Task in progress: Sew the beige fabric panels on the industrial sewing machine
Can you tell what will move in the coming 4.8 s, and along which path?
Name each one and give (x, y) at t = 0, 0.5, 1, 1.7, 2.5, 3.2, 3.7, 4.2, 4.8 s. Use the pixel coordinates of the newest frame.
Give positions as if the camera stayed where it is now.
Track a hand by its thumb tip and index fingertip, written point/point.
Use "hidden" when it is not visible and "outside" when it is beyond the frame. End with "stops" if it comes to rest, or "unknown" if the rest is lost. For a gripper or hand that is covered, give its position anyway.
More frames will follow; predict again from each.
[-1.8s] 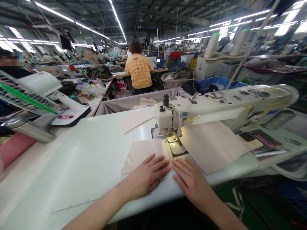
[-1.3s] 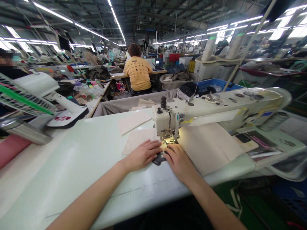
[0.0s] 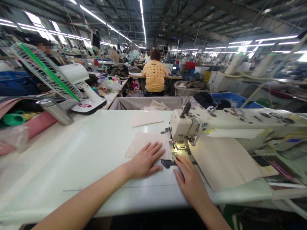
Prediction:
beige fabric panel: (147, 144) (151, 156) (155, 159) (155, 157) (155, 146) (154, 135) (152, 134) (147, 131) hidden
left hand: (163, 169)/(166, 151) (169, 166)/(172, 150) (177, 170)/(177, 151) (176, 168)/(177, 149) (171, 170)/(178, 164) (169, 150)/(175, 147) (169, 150)/(173, 144) (158, 144)/(155, 138) (168, 162)/(173, 155)
right hand: (177, 170)/(174, 161) (176, 166)/(172, 160) (178, 167)/(174, 160) (178, 165)/(174, 158) (179, 166)/(174, 159) (177, 161)/(174, 155) (199, 159)/(199, 152) (200, 160)/(208, 168) (206, 156)/(211, 164)

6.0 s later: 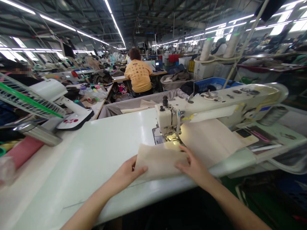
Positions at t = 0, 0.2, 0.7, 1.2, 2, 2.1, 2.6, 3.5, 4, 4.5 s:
beige fabric panel: (162, 161) (162, 159) (160, 161) (161, 162) (150, 155) (150, 154) (150, 152) (146, 136) (143, 133) (140, 139)
left hand: (148, 166)/(149, 163) (147, 160)/(145, 164) (144, 161)/(142, 166) (143, 162)/(141, 167) (164, 157)/(165, 145) (164, 157)/(165, 145) (163, 155)/(165, 143) (160, 149)/(167, 146) (159, 143)/(164, 139) (156, 149)/(156, 138)
right hand: (177, 163)/(177, 150) (177, 158)/(181, 144) (173, 156)/(170, 156) (173, 156)/(171, 157) (169, 154)/(164, 151) (169, 154)/(164, 150) (169, 154)/(164, 150) (168, 150)/(164, 148) (168, 152)/(164, 148) (171, 154)/(167, 150)

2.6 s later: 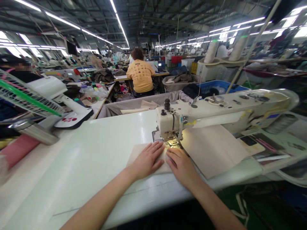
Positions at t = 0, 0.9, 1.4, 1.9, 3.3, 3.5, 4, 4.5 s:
beige fabric panel: (149, 158) (145, 141) (143, 136) (140, 142) (148, 165) (148, 161) (149, 159) (147, 157)
left hand: (162, 161)/(165, 148) (159, 154)/(167, 151) (158, 147)/(165, 143) (155, 154)/(156, 141) (161, 168)/(166, 154) (162, 165)/(167, 151) (162, 162)/(167, 149) (164, 179)/(174, 170)
right hand: (169, 159)/(164, 155) (168, 155)/(164, 153) (168, 157)/(164, 153) (171, 160)/(167, 156) (170, 170)/(166, 159) (169, 167)/(165, 155) (169, 164)/(165, 152) (175, 176)/(170, 166)

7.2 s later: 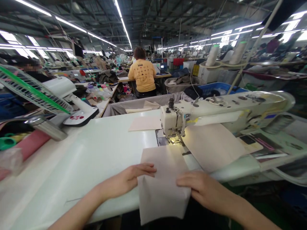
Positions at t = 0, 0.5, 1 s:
beige fabric panel: (164, 181) (163, 159) (164, 161)
left hand: (146, 177)/(156, 175) (150, 156)/(146, 163) (148, 160)/(146, 166)
right hand: (188, 186)/(172, 182) (179, 158)/(182, 146) (178, 159)/(175, 161)

